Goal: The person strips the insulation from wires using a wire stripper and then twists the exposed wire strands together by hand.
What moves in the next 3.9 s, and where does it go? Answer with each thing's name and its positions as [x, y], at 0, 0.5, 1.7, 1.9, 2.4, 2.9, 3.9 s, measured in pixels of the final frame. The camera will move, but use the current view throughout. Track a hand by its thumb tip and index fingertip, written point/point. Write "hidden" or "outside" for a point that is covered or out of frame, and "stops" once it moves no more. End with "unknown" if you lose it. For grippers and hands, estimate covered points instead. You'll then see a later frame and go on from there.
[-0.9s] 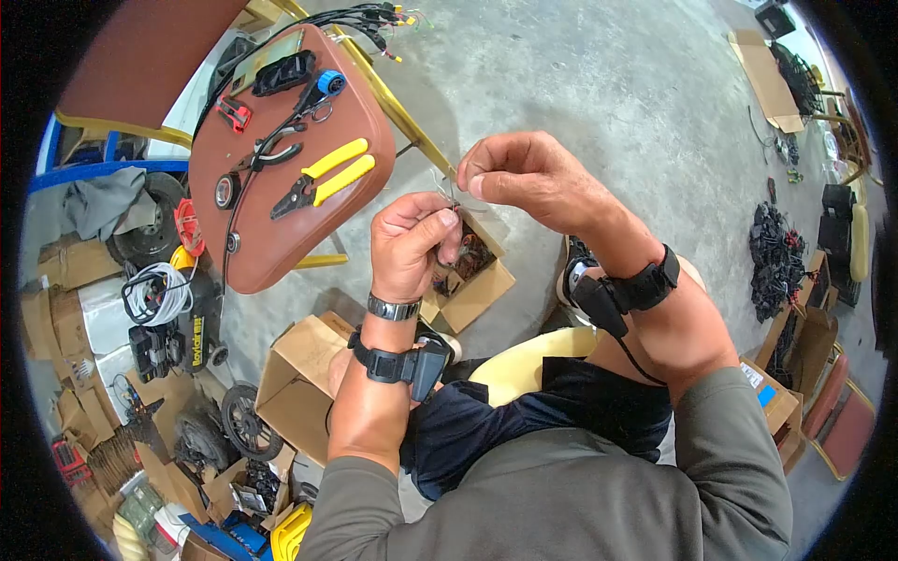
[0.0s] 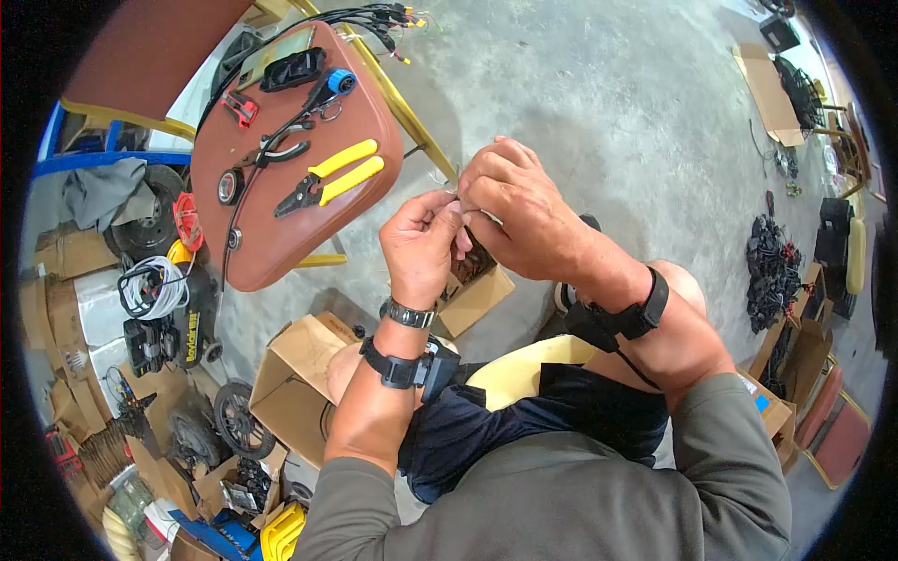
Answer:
short black cable with splayed wire ends: [453, 208] [444, 200] [452, 183] [453, 189] [442, 181] [452, 182] [512, 199]
left hand: [459, 206]/[458, 198] [455, 205]/[448, 194] [457, 186]/[455, 174] [464, 190]/[461, 171] [451, 182]/[452, 171] [444, 182]/[447, 177] [427, 200]/[417, 198]
right hand: [480, 209]/[480, 206] [478, 210]/[474, 195] [477, 187]/[473, 183] [475, 189]/[472, 181] [477, 197]/[468, 166] [453, 196]/[452, 181] [484, 140]/[476, 150]

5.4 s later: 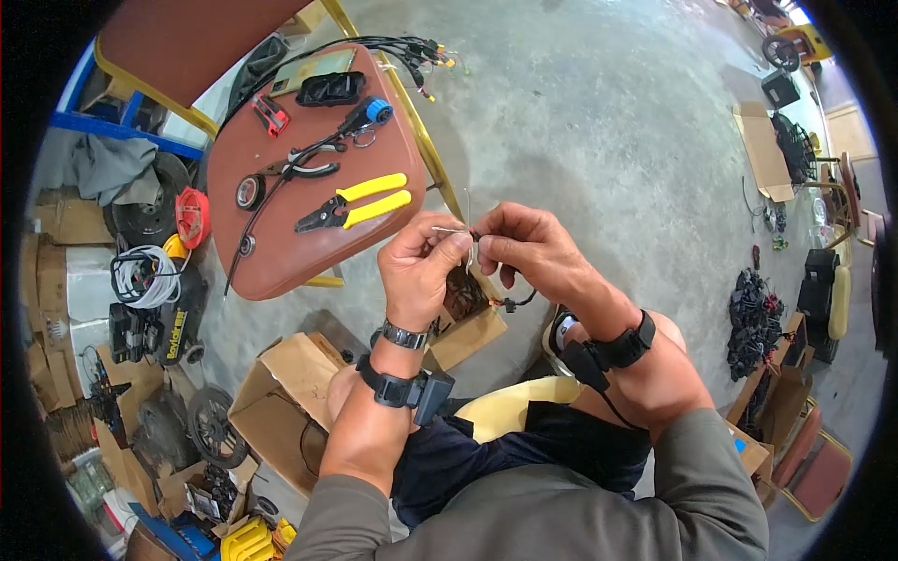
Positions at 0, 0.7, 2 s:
short black cable with splayed wire ends: [502, 259] [509, 256] [472, 266]
left hand: [466, 238]/[460, 229] [454, 232]/[450, 227] [438, 259]/[471, 239]
right hand: [485, 243]/[476, 240] [489, 240]/[480, 238] [472, 225]/[463, 225]

